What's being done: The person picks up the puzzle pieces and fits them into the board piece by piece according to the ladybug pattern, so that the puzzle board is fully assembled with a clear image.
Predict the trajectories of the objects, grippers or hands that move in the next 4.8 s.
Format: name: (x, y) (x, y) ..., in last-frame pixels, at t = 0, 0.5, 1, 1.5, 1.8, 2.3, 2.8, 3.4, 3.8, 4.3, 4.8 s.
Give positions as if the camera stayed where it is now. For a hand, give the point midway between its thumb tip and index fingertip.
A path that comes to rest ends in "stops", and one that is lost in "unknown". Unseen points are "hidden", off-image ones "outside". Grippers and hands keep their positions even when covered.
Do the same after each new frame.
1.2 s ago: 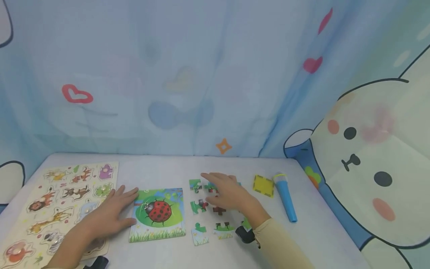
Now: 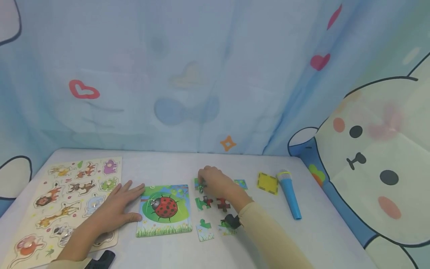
green corner puzzle piece with antenna: (200, 184) (179, 189) (159, 194) (148, 194) stops
blue and green edge puzzle piece: (218, 183) (218, 183) (218, 183) (218, 183) (218, 183) (218, 183) (218, 183) (217, 183) (212, 180) (192, 185) (169, 192)
right hand: (214, 185) (196, 188) (176, 198) (168, 197) (167, 198) (188, 189) (217, 180) (231, 183) (226, 181) (205, 185) (188, 191)

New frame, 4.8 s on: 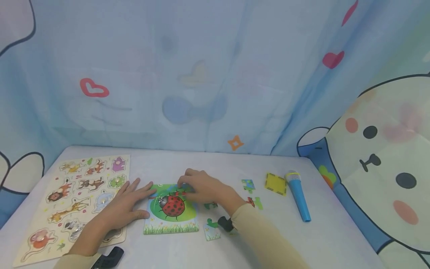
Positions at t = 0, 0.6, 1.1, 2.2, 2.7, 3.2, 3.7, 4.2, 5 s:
blue sky corner puzzle piece: (249, 185) (249, 185) (249, 185) hidden (247, 183) (247, 183) (227, 183) (206, 188) (188, 190)
right hand: (195, 190) (189, 192) (188, 194) (236, 178) (256, 181) (259, 182) (241, 184) (221, 188) (204, 191)

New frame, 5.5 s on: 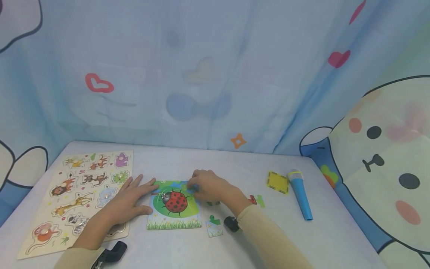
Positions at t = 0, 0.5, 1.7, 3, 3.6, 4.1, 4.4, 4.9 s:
ladybug face puzzle piece: (212, 203) (212, 203) (211, 196) (169, 201) (162, 202) stops
right hand: (204, 190) (214, 186) (227, 195) (184, 200) (180, 202) stops

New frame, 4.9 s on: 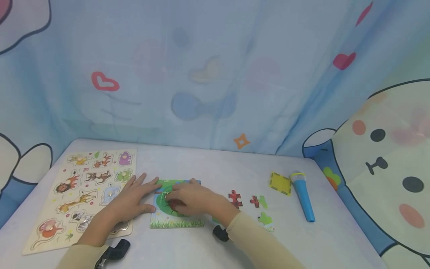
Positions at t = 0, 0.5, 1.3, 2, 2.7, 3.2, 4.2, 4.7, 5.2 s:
red spotted puzzle piece: (235, 198) (235, 198) (234, 199) (222, 194) (191, 198) (178, 201) stops
right hand: (183, 201) (212, 186) (244, 196) (233, 194) (207, 196) (195, 200) (199, 197) (226, 193) (250, 193)

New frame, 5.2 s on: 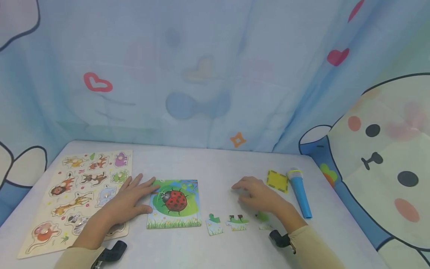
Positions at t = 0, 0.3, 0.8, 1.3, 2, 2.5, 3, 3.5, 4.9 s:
red and green edge puzzle piece: (254, 199) (254, 199) (255, 199) (251, 196) (222, 193) (201, 198) (189, 201) stops
right hand: (247, 192) (256, 193) (266, 197) (263, 195) (236, 192) (216, 196) (205, 199) (203, 200) (227, 220)

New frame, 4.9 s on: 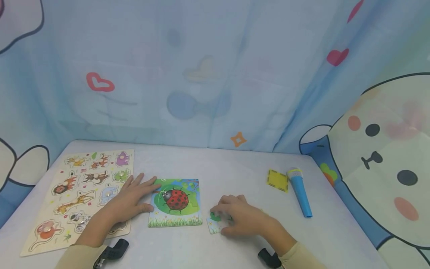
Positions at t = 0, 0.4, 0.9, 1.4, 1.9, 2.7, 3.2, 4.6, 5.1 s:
grass and leaf corner puzzle piece: (215, 223) (215, 222) (208, 212) (192, 208) (174, 212) (158, 217) stops
right hand: (228, 218) (228, 219) (221, 208) (206, 204) (189, 210) (175, 213) (176, 214) (229, 206) (242, 207)

